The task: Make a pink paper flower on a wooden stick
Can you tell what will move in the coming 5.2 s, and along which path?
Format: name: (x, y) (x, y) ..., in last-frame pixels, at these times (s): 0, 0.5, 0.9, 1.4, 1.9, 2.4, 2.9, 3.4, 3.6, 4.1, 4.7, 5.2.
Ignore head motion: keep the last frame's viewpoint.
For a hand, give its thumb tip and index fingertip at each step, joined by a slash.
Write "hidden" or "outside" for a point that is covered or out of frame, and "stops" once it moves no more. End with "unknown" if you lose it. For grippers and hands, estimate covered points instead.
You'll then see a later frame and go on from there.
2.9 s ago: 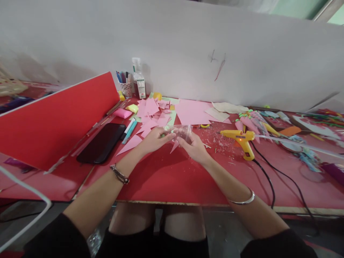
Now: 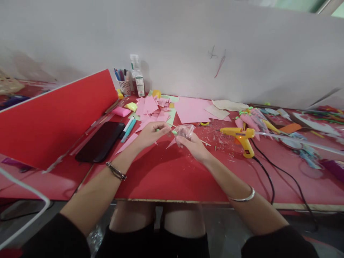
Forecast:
clear plastic bag: (184, 133) (183, 134) (181, 134) (180, 134) (182, 133) (186, 133) (181, 130) (179, 128) (179, 128) (150, 108) (139, 114) (137, 116)
small piece of green clay: (157, 130) (157, 130) (157, 130) (156, 129) (161, 132) (163, 133) (156, 127) hidden hidden hidden (147, 119) (171, 130)
left hand: (171, 129)/(169, 135) (168, 130)/(168, 132) (165, 132)/(166, 134) (164, 130)/(164, 131) (171, 133)/(168, 136) (173, 133)/(171, 136) (164, 126)/(162, 129) (162, 126)/(161, 128) (162, 126)/(161, 127) (139, 112)/(137, 114) (153, 121)/(153, 112) (175, 130)/(181, 130)
right hand: (175, 136)/(175, 134) (173, 138)/(172, 131) (174, 138)/(171, 134) (175, 139)/(169, 129) (171, 141)/(168, 132) (177, 138)/(176, 136) (179, 135)/(180, 134) (195, 122)/(193, 128) (196, 121)/(198, 127) (191, 124)/(195, 126) (181, 130)/(179, 127) (179, 133)/(177, 131)

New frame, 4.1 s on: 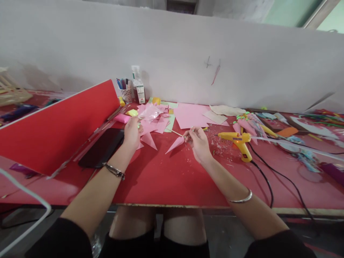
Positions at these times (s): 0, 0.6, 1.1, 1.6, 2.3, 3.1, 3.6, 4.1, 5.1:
clear plastic bag: (150, 115) (140, 121) (138, 123) stops
small piece of green clay: hidden (147, 125) (170, 135) (167, 134) (170, 135) (173, 136) (165, 129) (172, 135) (168, 131)
left hand: (139, 119)/(138, 120) (152, 127)/(153, 118) (174, 136)/(179, 135) (173, 134)/(175, 135) (168, 128)/(166, 138) (174, 138)/(180, 128) (165, 130)/(170, 127) (174, 136)/(180, 136) (167, 132)/(171, 131)
right hand: (189, 129)/(193, 131) (179, 136)/(177, 133) (177, 139)/(176, 137) (178, 140)/(171, 135) (168, 152)/(160, 142) (171, 148)/(165, 135) (173, 146)/(167, 136) (174, 142)/(172, 136) (179, 135)/(177, 137)

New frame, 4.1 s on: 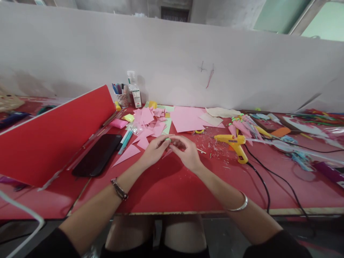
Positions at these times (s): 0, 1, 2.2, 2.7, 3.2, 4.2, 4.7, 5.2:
pink paper cone flower: (169, 151) (169, 151) (168, 134) (169, 135) (170, 136) (172, 139) stops
small piece of green clay: (168, 140) (164, 136) (168, 123) hidden hidden hidden hidden hidden
left hand: (170, 140)/(177, 140) (163, 136)/(167, 135) (165, 143)/(164, 145) (172, 144)/(168, 150) (173, 146)/(168, 153) (170, 149)/(168, 151) (171, 148)/(170, 152) (171, 149)/(171, 149)
right hand: (171, 146)/(168, 140) (175, 139)/(173, 142) (182, 134)/(178, 137) (183, 132)/(181, 139) (179, 137)/(179, 134) (180, 136)/(181, 135) stops

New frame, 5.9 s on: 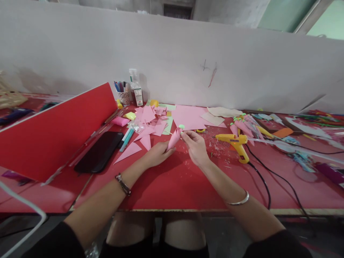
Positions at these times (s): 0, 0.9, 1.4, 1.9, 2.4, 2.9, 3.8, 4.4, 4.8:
pink paper cone flower: (175, 138) (169, 134) (164, 131) (164, 131) (168, 130) (165, 128) (165, 131) stops
left hand: (175, 149)/(169, 153) (171, 142)/(172, 148) (167, 138)/(172, 139) (167, 137)/(170, 139) (171, 137)/(169, 139) (168, 136)/(167, 138) (172, 140)/(168, 142) stops
right hand: (182, 134)/(182, 135) (181, 135)/(180, 135) (173, 142)/(169, 137) (172, 144)/(169, 144) (173, 142)/(173, 144) (177, 137)/(176, 133) (176, 139)/(173, 141) (177, 138)/(176, 136) (179, 136)/(174, 136)

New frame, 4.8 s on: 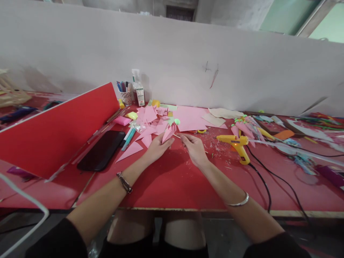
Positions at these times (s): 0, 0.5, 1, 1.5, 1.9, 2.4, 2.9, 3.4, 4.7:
pink paper cone flower: (169, 132) (169, 132) (169, 132) (169, 132) (169, 132) (169, 132) (169, 132) (171, 134) (175, 137)
left hand: (174, 139)/(170, 144) (173, 139)/(169, 145) (173, 138)/(169, 145) (172, 138)/(169, 145) (172, 138)/(169, 144) (172, 138)/(169, 145) (172, 139)/(170, 143) (175, 144)/(176, 144) (177, 146)/(176, 147)
right hand: (181, 136)/(176, 136) (177, 140)/(175, 136) (178, 139)/(177, 135) (187, 129)/(184, 142) (180, 134)/(179, 147) (177, 141)/(173, 137) (178, 139)/(176, 140) (182, 135)/(183, 132) (182, 135)/(185, 133)

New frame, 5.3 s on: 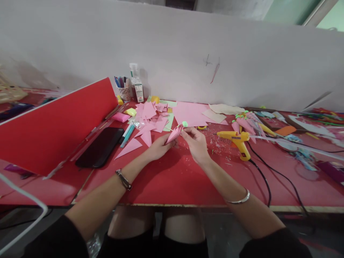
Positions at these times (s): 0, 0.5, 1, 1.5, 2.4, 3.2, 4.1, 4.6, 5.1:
pink paper cone flower: (175, 134) (172, 130) (169, 127) (172, 130) (165, 125) (173, 131) (172, 138) stops
left hand: (175, 143)/(177, 143) (175, 139)/(175, 144) (173, 135)/(176, 131) (174, 138)/(178, 134) (170, 133)/(174, 131) (176, 139)/(176, 146) (177, 143)/(181, 140) (177, 144)/(178, 145) (178, 143)/(179, 139)
right hand: (181, 132)/(182, 133) (185, 129)/(184, 128) (175, 137)/(171, 133) (176, 138)/(175, 139) (181, 131)/(181, 136) (182, 131)/(182, 131) (173, 138)/(172, 133) (182, 131)/(182, 127) (179, 134)/(177, 135)

